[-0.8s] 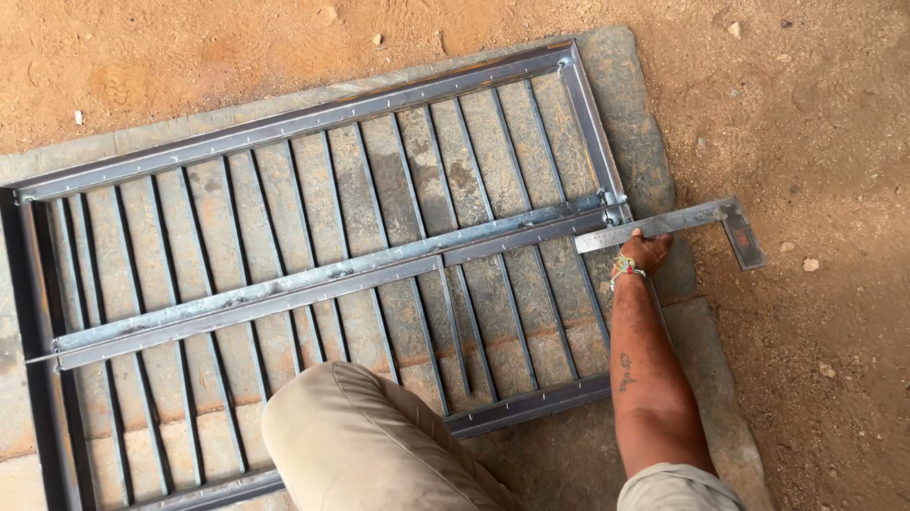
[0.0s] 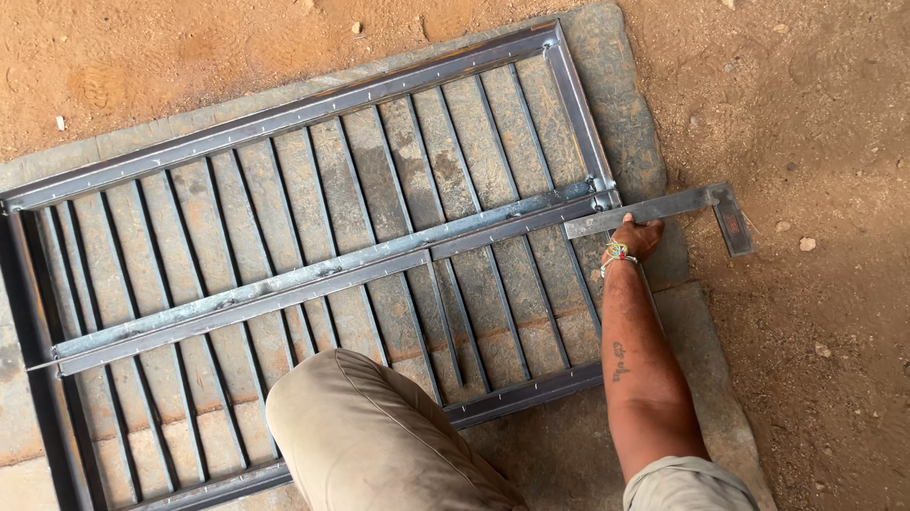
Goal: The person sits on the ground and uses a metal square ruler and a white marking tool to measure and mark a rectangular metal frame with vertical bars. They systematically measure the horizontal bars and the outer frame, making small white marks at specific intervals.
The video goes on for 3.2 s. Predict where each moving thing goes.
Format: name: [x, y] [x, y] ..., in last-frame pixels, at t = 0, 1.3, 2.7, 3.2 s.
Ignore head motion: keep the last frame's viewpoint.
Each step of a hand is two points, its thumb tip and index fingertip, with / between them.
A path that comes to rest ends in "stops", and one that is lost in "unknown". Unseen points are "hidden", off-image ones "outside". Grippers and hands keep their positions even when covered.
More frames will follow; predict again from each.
L-shaped metal square ruler: [671, 204] [433, 321] [489, 264] [491, 259]
left hand: [202, 335]/[183, 311] [430, 298]/[360, 218] [429, 225]/[434, 230] [429, 220]/[432, 231]
right hand: [629, 211]/[643, 214] [500, 316]/[492, 311] [699, 400]/[706, 423] [696, 403]/[705, 426]

